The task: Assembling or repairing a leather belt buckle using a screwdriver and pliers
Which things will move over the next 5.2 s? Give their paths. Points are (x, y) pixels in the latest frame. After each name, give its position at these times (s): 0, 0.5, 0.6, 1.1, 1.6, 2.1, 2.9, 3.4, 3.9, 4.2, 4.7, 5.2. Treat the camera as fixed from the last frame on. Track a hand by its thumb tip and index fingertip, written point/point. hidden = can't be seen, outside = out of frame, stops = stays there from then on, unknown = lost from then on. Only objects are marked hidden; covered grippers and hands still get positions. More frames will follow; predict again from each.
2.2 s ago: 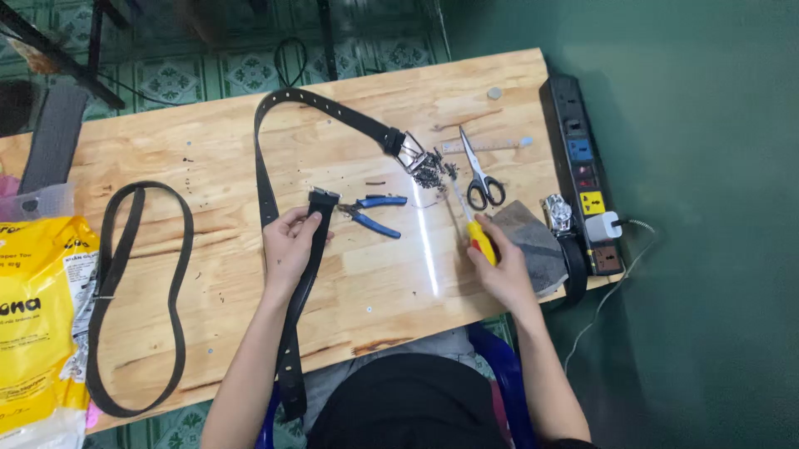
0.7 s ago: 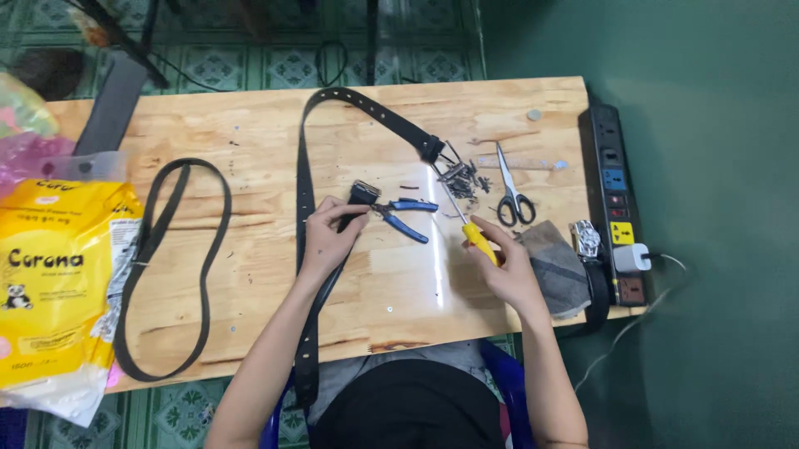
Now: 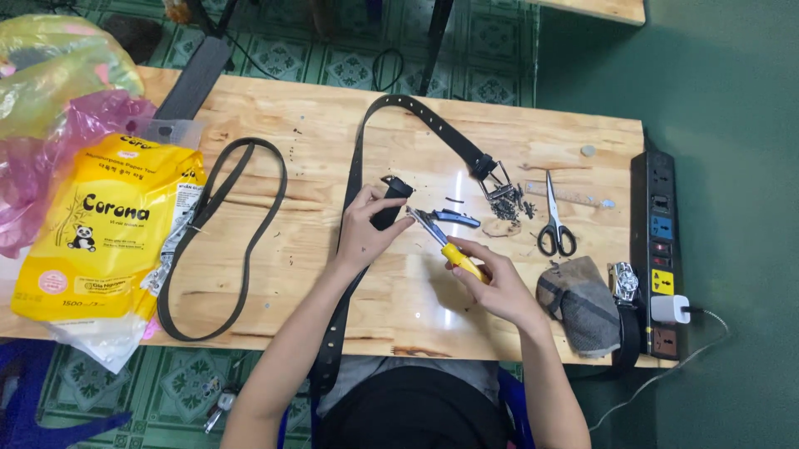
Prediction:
yellow and red screwdriver: (451, 253) (448, 255) (448, 251) (428, 233) (429, 236) (430, 235) (424, 238) (427, 234) (454, 220) (458, 219) (475, 244) (469, 258)
black leather belt with dark frame buckle: (388, 210) (388, 211) (387, 209) (374, 202) (377, 202) (377, 201) (379, 207) (386, 211) (397, 212) stops
left hand: (412, 216)/(406, 197) (404, 213)/(406, 202) (401, 210)/(402, 199) (371, 187)/(381, 186) (375, 194)/(383, 190) (378, 194)/(383, 187) (383, 195)/(385, 190) (398, 197)/(395, 191) (398, 208)/(401, 197) (401, 210)/(391, 194) (410, 213)/(399, 194) (410, 216)/(405, 195)
right hand: (455, 273)/(446, 240) (452, 275)/(441, 242) (454, 271)/(444, 238) (431, 247)/(425, 226) (434, 250)/(426, 227) (433, 249)/(426, 225) (426, 253)/(420, 229) (429, 249)/(422, 229) (451, 235)/(457, 207) (452, 233)/(461, 206) (475, 259)/(486, 243) (476, 275)/(477, 261)

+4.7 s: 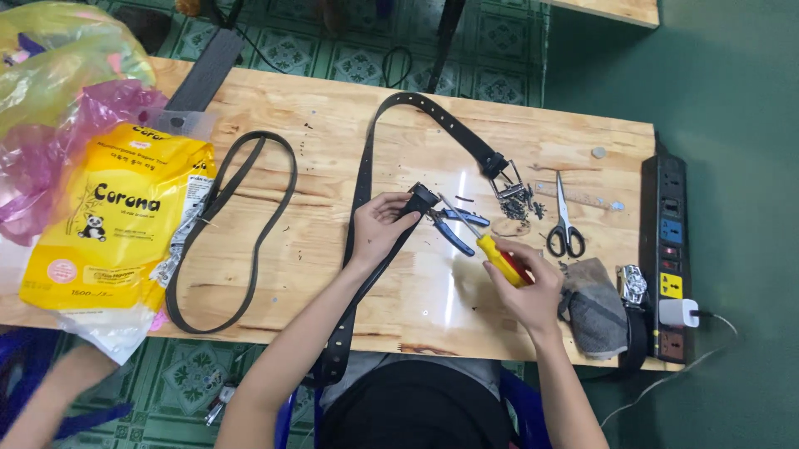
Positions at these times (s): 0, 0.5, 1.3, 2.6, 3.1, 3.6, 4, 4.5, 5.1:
yellow and red screwdriver: (487, 246) (481, 259) (480, 257) (473, 257) stops
left hand: (420, 213)/(410, 193) (420, 216)/(416, 195) (419, 212)/(411, 192) (419, 213)/(416, 197) (421, 215)/(422, 200) (423, 218)/(430, 206) stops
right hand: (486, 261)/(498, 245) (486, 277)/(488, 263) (488, 277)/(487, 265) (484, 279)/(482, 267) (484, 276)/(479, 265) (488, 268)/(484, 253) (481, 273)/(489, 260) (479, 278)/(494, 259) (478, 279)/(486, 256)

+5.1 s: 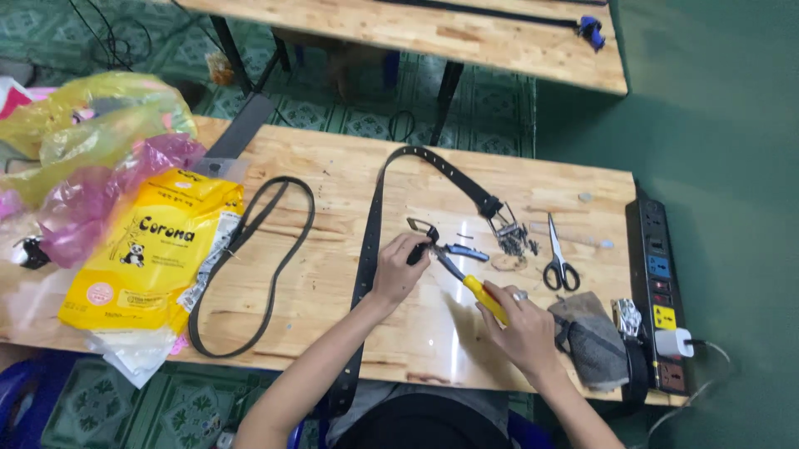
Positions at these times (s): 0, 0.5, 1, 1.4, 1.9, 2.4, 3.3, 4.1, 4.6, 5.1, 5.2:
yellow and red screwdriver: (472, 283) (475, 282) (470, 287) (469, 286) (455, 259) (445, 249) (448, 248) (460, 249) (459, 245) (454, 248) (452, 247)
black leather belt with dark frame buckle: (419, 249) (420, 250) (419, 252) (417, 251) (396, 239) (388, 235) (389, 235) (400, 239) (398, 236) (392, 238) (389, 237)
left hand: (424, 250)/(429, 239) (425, 247)/(431, 242) (423, 250)/(418, 248) (421, 247)/(414, 249) (400, 233)/(394, 236) (393, 231)/(387, 231) (393, 231)/(389, 238) (405, 233)/(400, 243) (403, 228)/(398, 240) (400, 230)/(389, 236) (398, 230)/(388, 235)
right hand: (480, 305)/(486, 283) (485, 297)/(482, 288) (483, 299)/(478, 290) (478, 297)/(488, 286) (472, 272)/(483, 263) (461, 262)/(477, 244) (469, 266)/(491, 238) (493, 253)/(494, 241) (482, 263)/(499, 237) (485, 253)/(479, 249) (486, 254)/(482, 245)

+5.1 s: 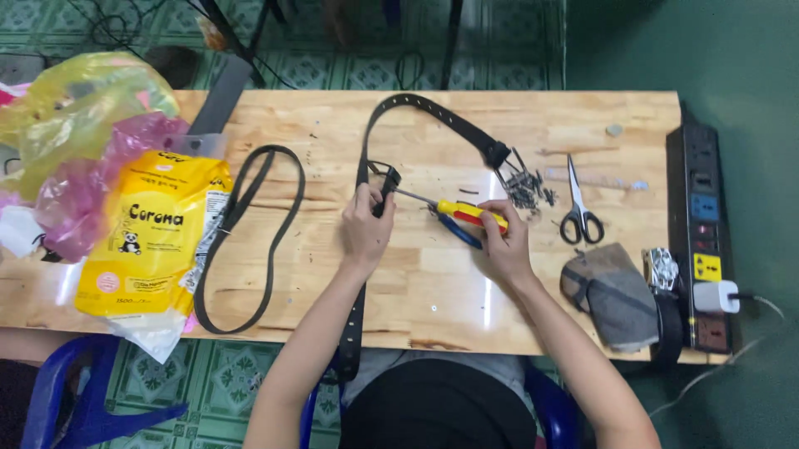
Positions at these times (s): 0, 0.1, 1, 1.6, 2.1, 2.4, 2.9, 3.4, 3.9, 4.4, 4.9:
yellow and red screwdriver: (449, 208) (448, 208) (452, 206) (448, 205) (450, 214) (444, 212) (396, 200) (393, 181) (388, 184) (390, 183) (383, 185)
black leather belt with dark frame buckle: (381, 203) (378, 203) (380, 203) (378, 200) (390, 199) (409, 209) (395, 206) (400, 212) stops
left hand: (390, 193)/(377, 201) (388, 193)/(376, 200) (389, 194)/(388, 177) (389, 193)/(381, 173) (405, 198)/(390, 178) (426, 213)/(407, 192) (415, 206)/(401, 188) (420, 213)/(405, 192) (416, 218)/(401, 199) (410, 213)/(391, 197) (413, 214)/(394, 197)
right hand: (484, 211)/(478, 207) (486, 212)/(481, 202) (492, 209)/(491, 198) (467, 226)/(482, 206) (473, 228)/(490, 220) (445, 222)/(458, 207) (390, 207)/(383, 182) (385, 191)/(378, 137) (399, 175)/(373, 157) (409, 172)/(380, 150) (381, 185)/(373, 160)

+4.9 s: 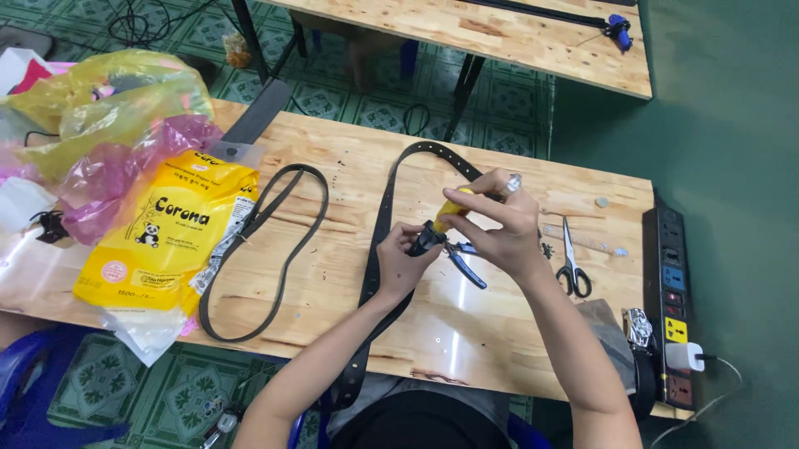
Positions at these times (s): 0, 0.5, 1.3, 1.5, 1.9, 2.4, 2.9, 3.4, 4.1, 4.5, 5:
yellow and red screwdriver: (451, 212) (407, 216) (398, 194) (413, 186) (484, 194) (569, 260) (541, 257) (538, 255) (564, 262) stops
black leather belt with dark frame buckle: (421, 244) (413, 239) (411, 240) (412, 240) (410, 237) (411, 234) (410, 235) (413, 240) (424, 246) (437, 244) (446, 248)
left hand: (438, 245)/(422, 228) (431, 240)/(413, 224) (428, 239)/(410, 226) (428, 240)/(411, 227) (426, 237)/(407, 223) (425, 227)/(414, 219) (422, 222)/(420, 227) (419, 217)/(426, 228) (432, 236)/(434, 233) (447, 250)/(443, 235) (447, 246)/(444, 236)
right hand: (445, 212)/(449, 190) (450, 204)/(455, 174) (438, 202)/(447, 176) (440, 202)/(464, 181) (489, 203)/(503, 215) (529, 281)/(532, 258) (516, 275)/(522, 262) (517, 274)/(523, 259) (499, 271)/(503, 256) (478, 252)/(472, 240) (474, 252)/(483, 238)

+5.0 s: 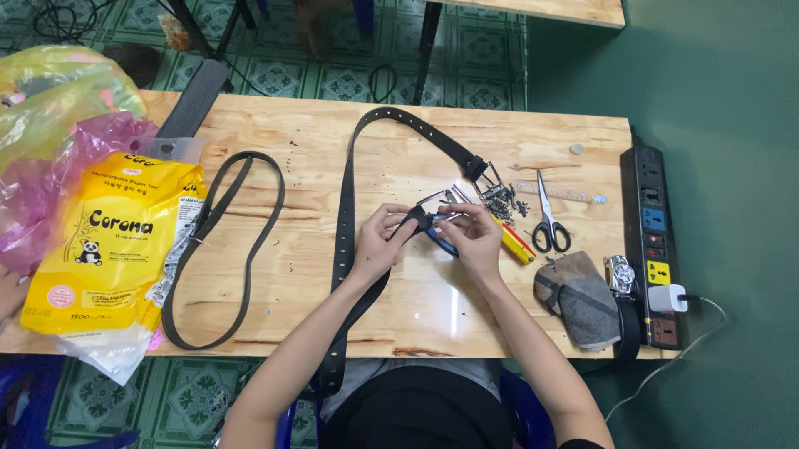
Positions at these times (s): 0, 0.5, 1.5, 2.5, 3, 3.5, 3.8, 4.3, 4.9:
left hand: (412, 219)/(408, 209) (426, 232)/(414, 211) (414, 215)/(414, 212) (433, 235)/(422, 216) (429, 229)/(416, 214) (430, 231)/(415, 218) (431, 232)/(416, 220) (429, 230)/(416, 219) (422, 223)/(415, 215)
right hand: (440, 223)/(448, 207) (443, 221)/(467, 192) (449, 212)/(457, 197) (446, 212)/(455, 201) (437, 230)/(450, 187) stops

